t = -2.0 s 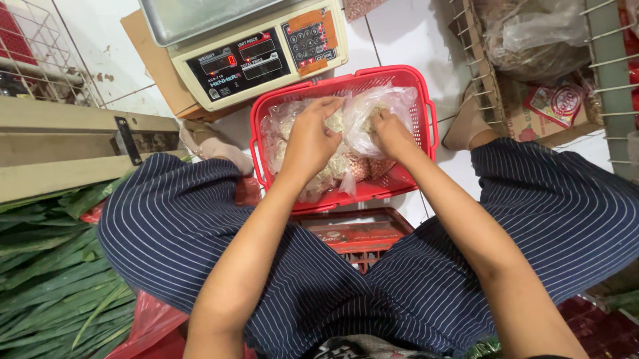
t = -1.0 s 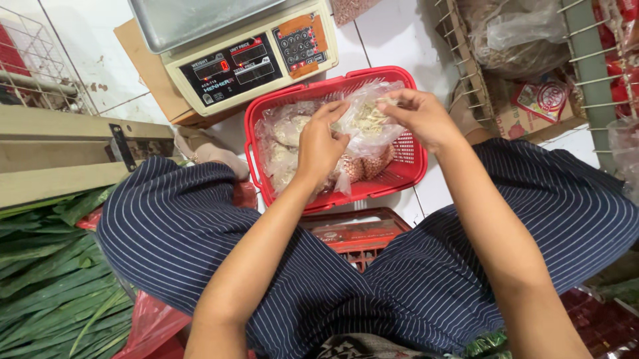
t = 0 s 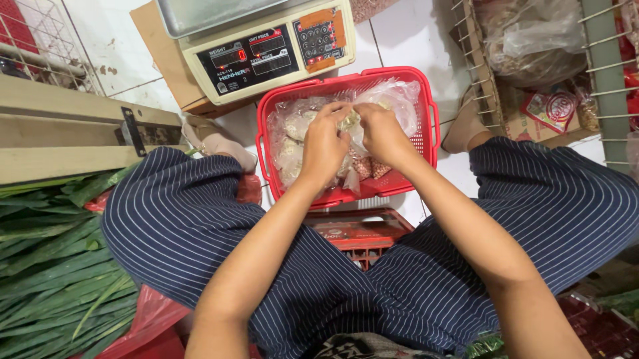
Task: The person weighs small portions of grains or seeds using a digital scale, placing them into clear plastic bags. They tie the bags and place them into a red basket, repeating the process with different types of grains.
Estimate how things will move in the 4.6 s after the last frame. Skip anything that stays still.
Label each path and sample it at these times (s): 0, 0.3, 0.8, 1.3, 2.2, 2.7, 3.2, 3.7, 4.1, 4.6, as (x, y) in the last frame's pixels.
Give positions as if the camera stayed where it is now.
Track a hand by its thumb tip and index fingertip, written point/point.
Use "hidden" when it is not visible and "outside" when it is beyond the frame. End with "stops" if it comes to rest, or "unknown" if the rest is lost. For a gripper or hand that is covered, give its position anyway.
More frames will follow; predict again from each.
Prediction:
small clear plastic bag of pale grains: (347, 120) (335, 120) (338, 124) (332, 124) (334, 128) (333, 124) (335, 120) (333, 122) (334, 123) (344, 124)
left hand: (340, 136)/(351, 107) (321, 138)/(339, 124) (319, 135)/(331, 123) (312, 141)/(326, 125) (325, 139)/(326, 127) (318, 130)/(331, 117) (331, 130)/(339, 108) (330, 131)/(337, 110) (329, 134)/(339, 109) (342, 136)/(347, 110)
right hand: (367, 126)/(355, 109) (376, 110)/(374, 100) (376, 137)/(369, 128) (377, 133)/(370, 123) (379, 137)/(367, 127) (382, 129)/(378, 118) (390, 122)/(391, 113) (396, 124)/(396, 117) (391, 121)/(390, 114) (357, 126)/(356, 119)

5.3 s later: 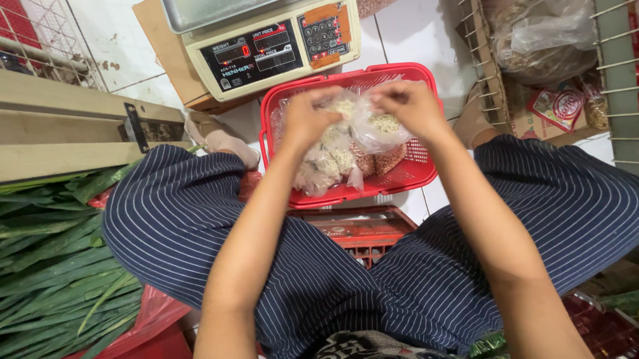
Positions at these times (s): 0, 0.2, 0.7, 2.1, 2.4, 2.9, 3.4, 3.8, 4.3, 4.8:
small clear plastic bag of pale grains: (340, 109) (321, 89) (332, 96) (328, 102) (332, 107) (341, 111) (338, 104) (344, 93) (366, 97) (370, 97)
left hand: (338, 119)/(338, 91) (328, 102)/(324, 73) (335, 111)/(335, 78) (335, 115)/(339, 84) (337, 120)/(343, 89) (347, 124)/(352, 93) (348, 120)/(348, 87) (351, 112)/(350, 79) (304, 57)/(309, 45) (348, 96)/(336, 90)
right hand: (377, 101)/(373, 95) (396, 107)/(395, 100) (375, 126)/(372, 116) (382, 113)/(386, 105) (388, 116)/(391, 109) (386, 100)/(381, 93) (356, 107)/(349, 98) (375, 111)/(374, 60) (384, 106)/(374, 89) (443, 62)/(411, 72)

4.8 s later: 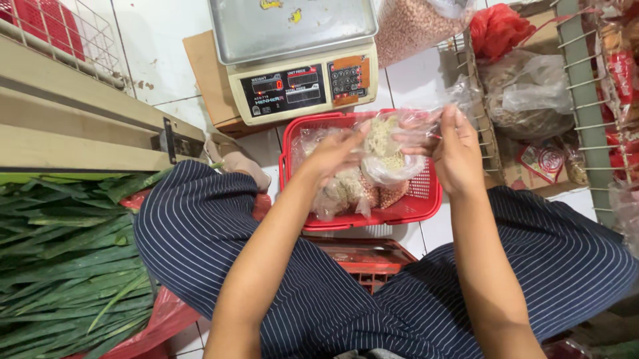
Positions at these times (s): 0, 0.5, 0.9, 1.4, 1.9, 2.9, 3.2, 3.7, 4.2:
small clear plastic bag of pale grains: (382, 137) (369, 136) (366, 131) (370, 135) (372, 136) (300, 13) (300, 13) (300, 13) (320, 28)
left hand: (366, 132)/(354, 128) (367, 130)/(370, 137) (356, 131)/(360, 129) (356, 122)/(355, 118) (357, 132)/(338, 101) (305, 99)/(305, 84) (337, 122)/(338, 114) (337, 120)/(336, 108) (340, 84)/(307, 46)
right hand: (450, 111)/(423, 117) (436, 115)/(416, 121) (434, 119)/(415, 122) (438, 117)/(415, 123) (421, 115)/(408, 116) (374, 90)/(377, 80) (374, 118)/(370, 114) (377, 98)/(377, 94) (352, 3)/(351, 7)

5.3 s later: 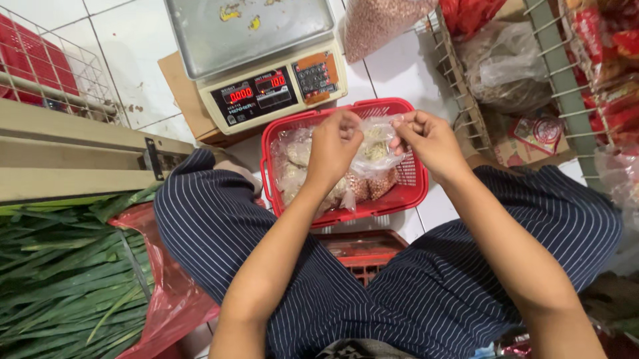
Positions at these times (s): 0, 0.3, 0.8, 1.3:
small clear plastic bag of pale grains: (371, 143) (366, 144) (360, 138) (336, 133)
left hand: (361, 133)/(358, 122) (353, 134)/(361, 127) (349, 131)/(354, 119) (336, 133)/(338, 112)
right hand: (397, 126)/(394, 125) (392, 134)/(387, 131) (387, 135)/(380, 133) (371, 158)/(366, 147)

